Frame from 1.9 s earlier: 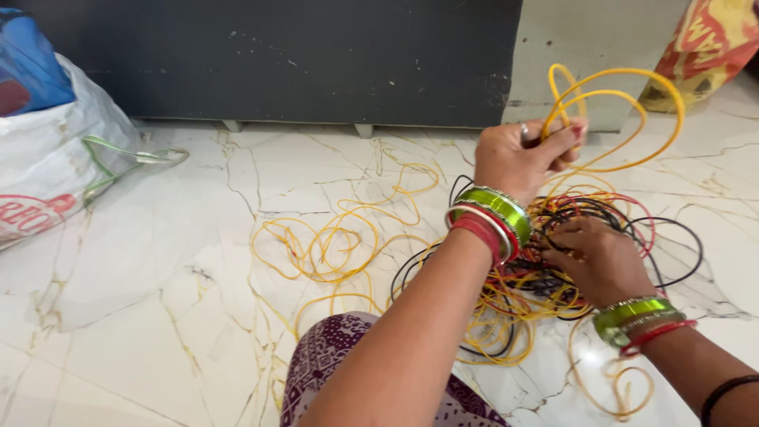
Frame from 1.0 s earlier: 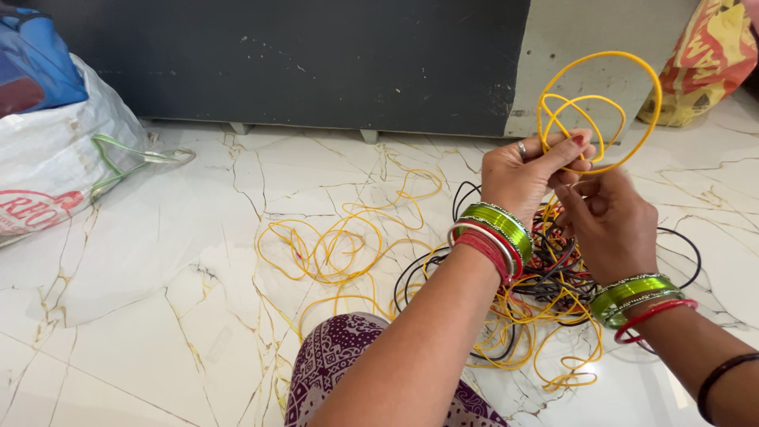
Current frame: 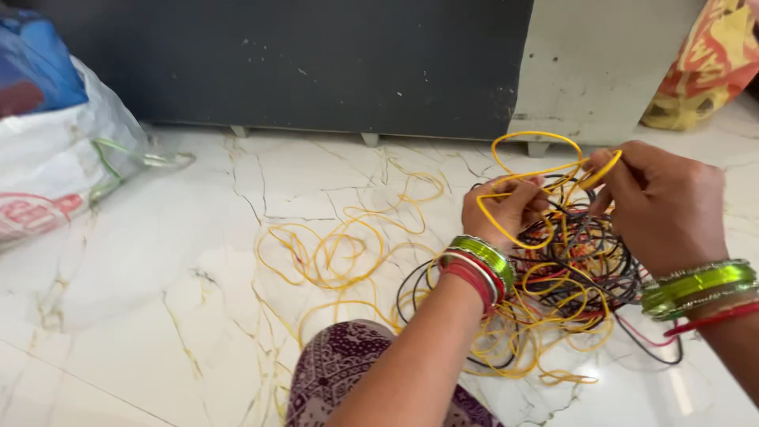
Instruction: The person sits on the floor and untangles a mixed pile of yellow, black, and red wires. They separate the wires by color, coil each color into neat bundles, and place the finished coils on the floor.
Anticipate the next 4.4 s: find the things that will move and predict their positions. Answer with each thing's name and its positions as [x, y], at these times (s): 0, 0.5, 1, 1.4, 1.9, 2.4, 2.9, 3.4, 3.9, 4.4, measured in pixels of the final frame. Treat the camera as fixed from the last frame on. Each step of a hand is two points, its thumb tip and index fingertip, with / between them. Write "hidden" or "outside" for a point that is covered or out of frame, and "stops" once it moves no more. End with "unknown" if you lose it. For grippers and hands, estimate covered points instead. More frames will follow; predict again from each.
long yellow wire: [548, 184] [557, 188] [563, 181] [587, 127] [550, 132] [560, 196] [570, 212] [523, 166] [519, 180] [540, 197]
tangled pile of yellow, black and red wires: [551, 273] [551, 273] [551, 273] [552, 271] [549, 272] [527, 268] stops
left hand: [532, 177]/[535, 178] [562, 190]/[553, 208] [552, 185]/[552, 191] [581, 145]/[584, 146] [543, 149]/[538, 155] [566, 212]/[562, 213] [564, 217]/[563, 209] [522, 156]/[525, 151] [521, 191]/[518, 187] [545, 210]/[539, 201]
right hand: [593, 151]/[591, 172] [576, 160]/[572, 184] [562, 219]/[568, 210] [569, 265]/[572, 254] [561, 249]/[565, 256] [577, 196]/[580, 190] [575, 217]/[591, 202] [547, 277]/[552, 272] [556, 223]/[567, 232] [558, 210]/[564, 211]

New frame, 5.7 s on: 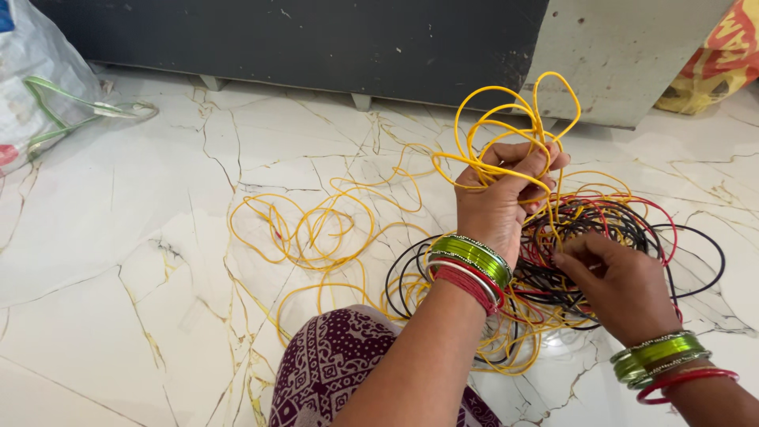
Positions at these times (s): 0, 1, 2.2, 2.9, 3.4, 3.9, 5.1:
long yellow wire: [516, 142] [555, 183] [538, 167] [540, 124] [529, 96] [524, 164] [597, 89]
left hand: [541, 150]/[543, 153] [559, 192]/[563, 187] [551, 177]/[558, 179] [549, 144]/[553, 142] [548, 107]/[557, 109] [525, 171]/[531, 170] [605, 108]/[607, 118]
right hand: [555, 259]/[564, 255] [567, 254]/[562, 233] [602, 163]/[597, 158] [564, 254]/[567, 245] [558, 249]/[554, 239] [597, 167]/[593, 188] [579, 255]/[576, 262]

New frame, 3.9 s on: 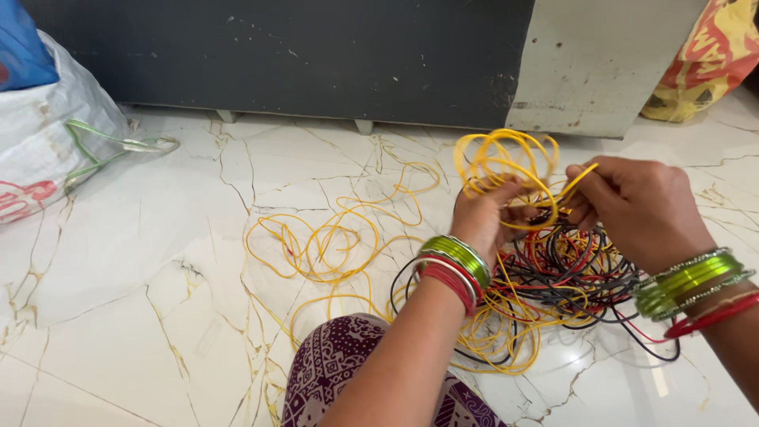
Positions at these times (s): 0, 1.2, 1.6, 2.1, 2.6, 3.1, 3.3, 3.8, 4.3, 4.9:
long yellow wire: [512, 176] [569, 107] [706, 301] [652, 386] outside outside outside outside [618, 401] [615, 398]
tangled pile of yellow, black and red wires: [540, 273] [551, 272] [539, 268] [543, 273] [532, 271] [551, 273] [545, 265] [547, 263] [535, 256] [550, 261]
left hand: [514, 182]/[520, 181] [579, 123]/[581, 132] [695, 310]/[667, 292] [649, 394]/[651, 378] outside/[660, 413] [578, 315]/[587, 326] [558, 265]/[571, 280] [553, 268]/[560, 264] [586, 308]/[590, 308] [568, 272]/[560, 279]
right hand: [575, 175]/[575, 194] [572, 259]/[571, 265] [661, 276]/[573, 277] [609, 261]/[555, 273] [615, 236]/[585, 243] [637, 305]/[603, 303] [602, 323]/[571, 328] [572, 315]/[555, 331] [584, 266]/[562, 276] [590, 287]/[572, 289]

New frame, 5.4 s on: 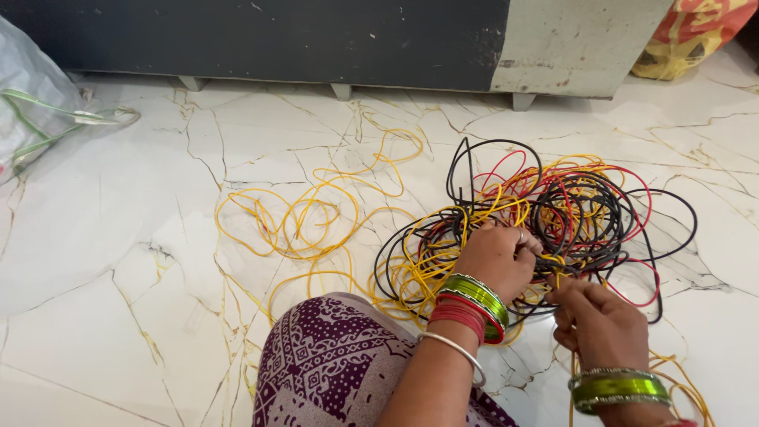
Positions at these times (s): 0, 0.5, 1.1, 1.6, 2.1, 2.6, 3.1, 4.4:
long yellow wire: [581, 356] [580, 336] [581, 332] [585, 356] [589, 349] [592, 351] [602, 344] [622, 100]
tangled pile of yellow, black and red wires: [528, 231] [529, 230] [524, 232] [526, 235] [524, 238] [523, 246] [528, 240] [561, 241]
left hand: [527, 251]/[537, 252] [547, 254]/[539, 223] [535, 214]/[536, 220] [533, 219]/[535, 225] [519, 217]/[519, 217] [551, 228]/[567, 213] [548, 198]/[545, 179] [623, 48]/[617, 64]
right hand: [563, 289]/[555, 291] [575, 268]/[573, 255] [564, 261]/[578, 255] [561, 247]/[569, 242] [604, 211]/[590, 230] [599, 230]/[585, 250] [608, 206]/[587, 221] [622, 166]/[586, 177]

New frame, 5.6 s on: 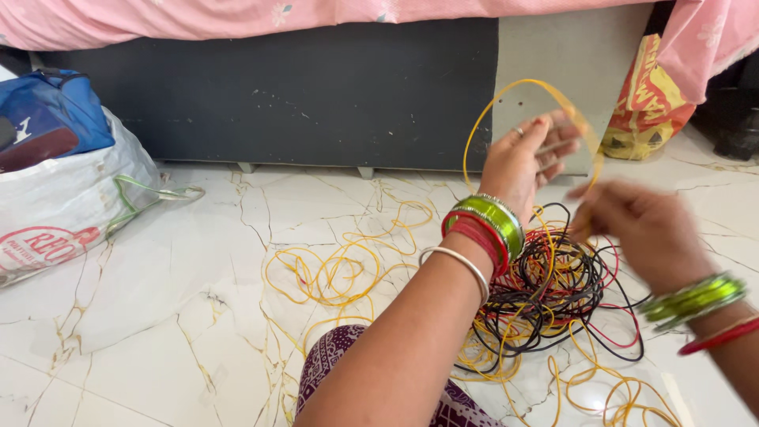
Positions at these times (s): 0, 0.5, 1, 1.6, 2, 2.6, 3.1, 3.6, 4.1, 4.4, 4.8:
long yellow wire: [546, 95] [609, 91] [581, 98] [548, 149] [534, 164] [546, 208] [563, 266] [559, 282] [576, 256] [566, 249] [595, 331]
tangled pile of yellow, black and red wires: [540, 285] [526, 279] [524, 280] [528, 290] [517, 292] stops
left hand: [542, 127]/[566, 123] [609, 289]/[621, 291] [608, 251]/[615, 250] [534, 298]/[534, 293] [551, 329]/[549, 318] [586, 304]/[582, 307] [619, 343]/[612, 338] [601, 357]/[603, 352] [531, 350]/[530, 312] [550, 350]/[551, 326] [608, 350]/[600, 353]
right hand: [587, 195]/[571, 203] [677, 101]/[645, 113] [642, 141]/[612, 138] [600, 168]/[606, 152] [585, 192]/[568, 183] [570, 233]/[572, 227] [569, 280]/[583, 286] [571, 279]/[584, 294] [598, 238]/[607, 250] [596, 202]/[565, 208] [563, 234]/[543, 210]

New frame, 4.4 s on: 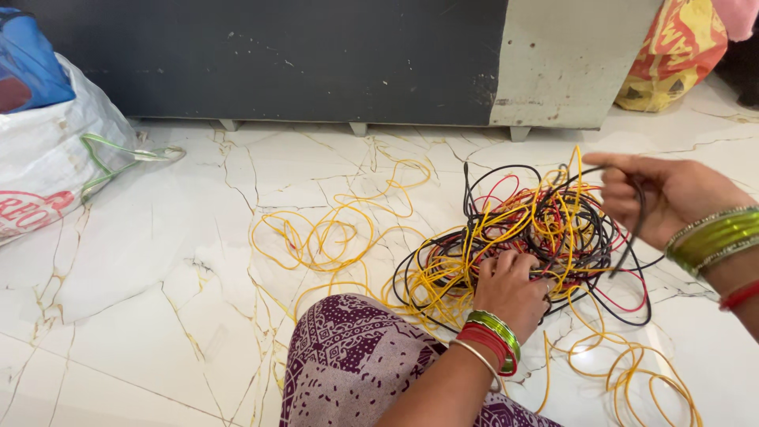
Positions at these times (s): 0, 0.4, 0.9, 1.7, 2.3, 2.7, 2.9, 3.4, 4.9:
long yellow wire: [575, 202] [601, 288] [620, 252] [674, 205] [688, 204] [632, 223] [621, 225] [607, 183] [604, 100]
tangled pile of yellow, black and red wires: [518, 249] [517, 251] [514, 255] [523, 252] [534, 260] [535, 259] [544, 255] stops
left hand: [550, 307]/[553, 283] [614, 307]/[605, 309] [715, 371]/[713, 375] [601, 240]/[569, 187] [602, 196]/[623, 186] [582, 186]/[601, 206] [544, 159]/[553, 171] [534, 152]/[539, 176] [546, 180]/[525, 122]
right hand: [614, 148]/[577, 155] [574, 184]/[551, 159] [596, 215]/[591, 232] [633, 157]/[650, 169] [666, 148]/[671, 160] [640, 146]/[635, 195] [655, 169]/[646, 207] [689, 152]/[665, 138] [657, 153]/[649, 154]

